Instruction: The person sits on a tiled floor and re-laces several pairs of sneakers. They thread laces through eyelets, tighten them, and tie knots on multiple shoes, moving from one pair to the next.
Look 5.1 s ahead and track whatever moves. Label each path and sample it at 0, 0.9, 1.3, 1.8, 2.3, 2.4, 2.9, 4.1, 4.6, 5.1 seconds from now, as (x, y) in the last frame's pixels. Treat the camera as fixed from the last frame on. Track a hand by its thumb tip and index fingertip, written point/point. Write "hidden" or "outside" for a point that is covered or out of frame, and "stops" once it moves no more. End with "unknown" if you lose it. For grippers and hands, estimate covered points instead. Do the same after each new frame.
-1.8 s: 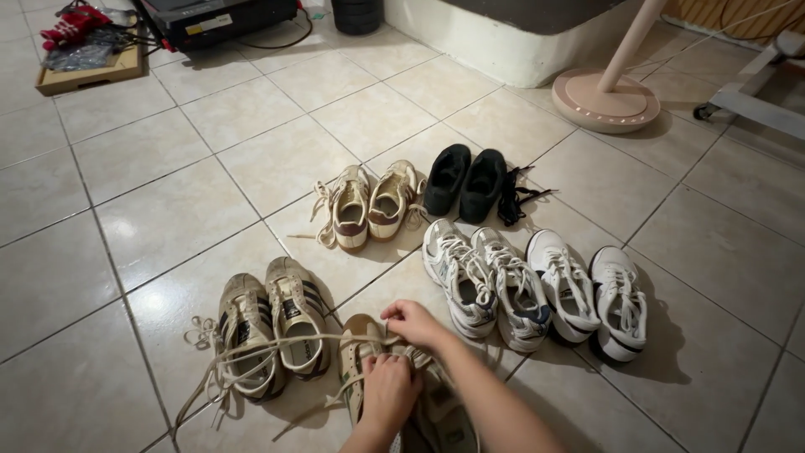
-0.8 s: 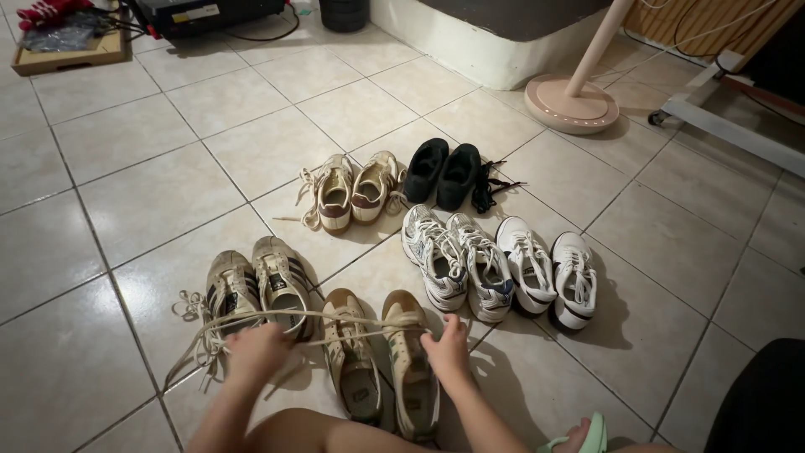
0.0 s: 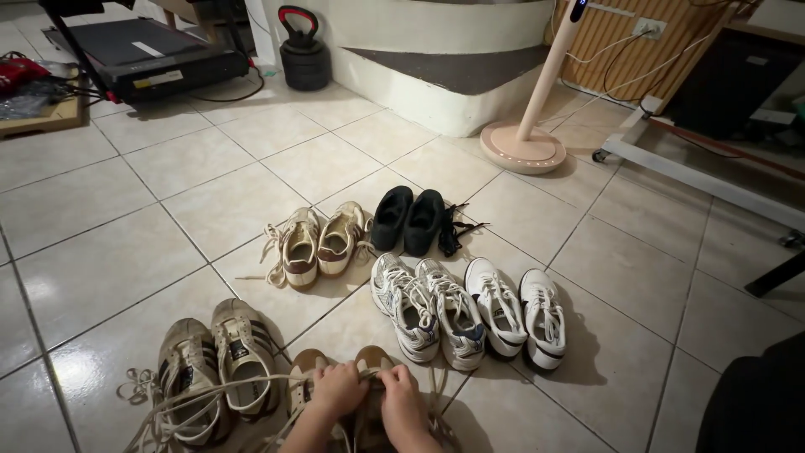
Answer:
tan sneaker with brown toe cap: (376, 415) (373, 437) (373, 437) (373, 437) (373, 437) (373, 437) (373, 437) (380, 428) stops
beige shoelace: (283, 377) (296, 390) (374, 324) (383, 324) (397, 319) (401, 333) (392, 344) (385, 377) stops
left hand: (364, 381)/(351, 373) (359, 359)/(355, 371) (324, 345)/(328, 363) (323, 379)/(321, 362) (318, 370)/(321, 364) (333, 367)/(339, 359) (376, 365)/(372, 342) (352, 379)/(345, 370) (358, 377)/(348, 371) (363, 386)/(347, 374)
right hand: (386, 390)/(382, 379) (365, 380)/(362, 374) (426, 306)/(406, 294) (457, 280)/(440, 261) (480, 279)/(467, 269) (459, 287)/(452, 281) (413, 316)/(396, 303) (378, 395)/(380, 386) (373, 398)/(375, 389) (371, 399)/(374, 386)

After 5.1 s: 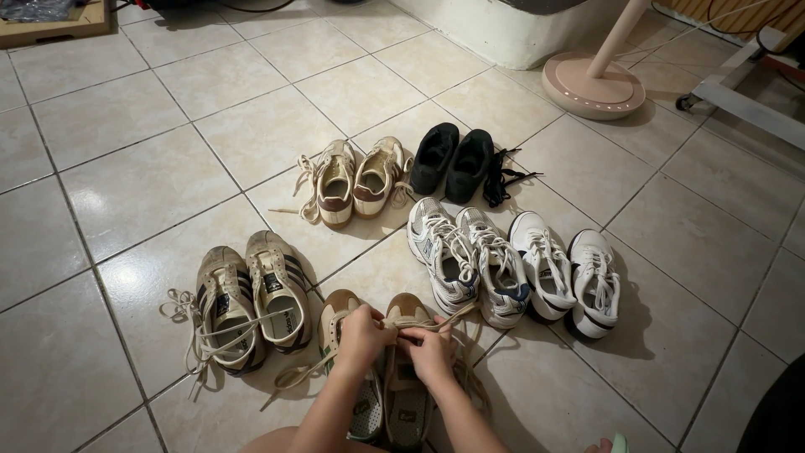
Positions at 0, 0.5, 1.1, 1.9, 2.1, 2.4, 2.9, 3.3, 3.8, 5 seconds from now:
tan sneaker with brown toe cap: (406, 370) (407, 373) (412, 387) (416, 396) (417, 398) (425, 407) (426, 406) (421, 426) stops
beige shoelace: (416, 325) (419, 323) (428, 336) (410, 332) (447, 347) (445, 353) (444, 344) (439, 356) (428, 357) (434, 297)
left hand: (392, 331)/(377, 317) (395, 325)/(386, 318) (399, 339)/(387, 329) (405, 342)/(385, 320) (402, 343)/(384, 322) (405, 346)/(394, 332) (408, 347)/(394, 339) (385, 350)/(379, 351) (368, 350)/(364, 350) (396, 292)/(392, 293)
right hand: (400, 343)/(404, 331) (401, 342)/(406, 335) (449, 352)/(454, 353) (426, 344)/(424, 344) (516, 349)/(516, 351) (477, 367)/(481, 350) (481, 345)/(483, 348) (490, 362)/(497, 370) (473, 370)/(480, 375) (483, 323)/(480, 303)

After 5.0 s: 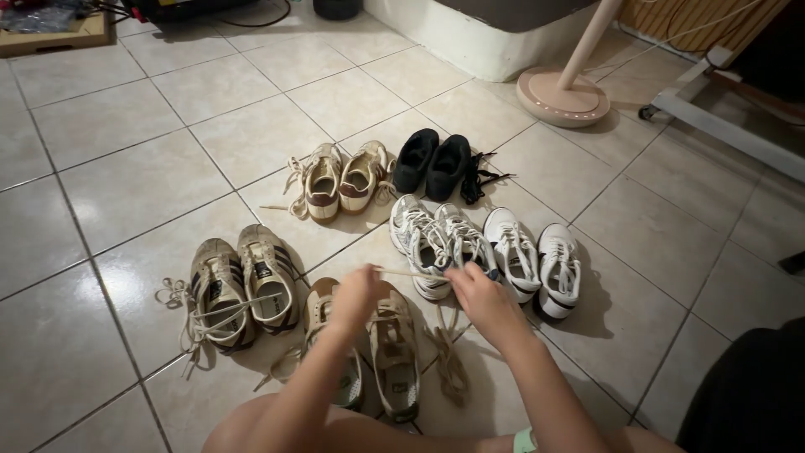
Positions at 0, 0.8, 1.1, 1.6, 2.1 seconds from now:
tan sneaker with brown toe cap: (394, 351) (394, 351) (394, 351) (394, 327) (408, 304)
beige shoelace: (413, 274) (389, 271) (382, 283) (394, 301) (396, 304)
left hand: (379, 273)/(376, 275) (332, 232)/(339, 232) (347, 251)/(328, 237) (405, 337)/(403, 328) (404, 331)/(402, 320)
right hand: (453, 291)/(451, 275) (474, 325)/(472, 326) (431, 314)/(427, 319) (424, 306)/(427, 302) (425, 315)/(430, 310)

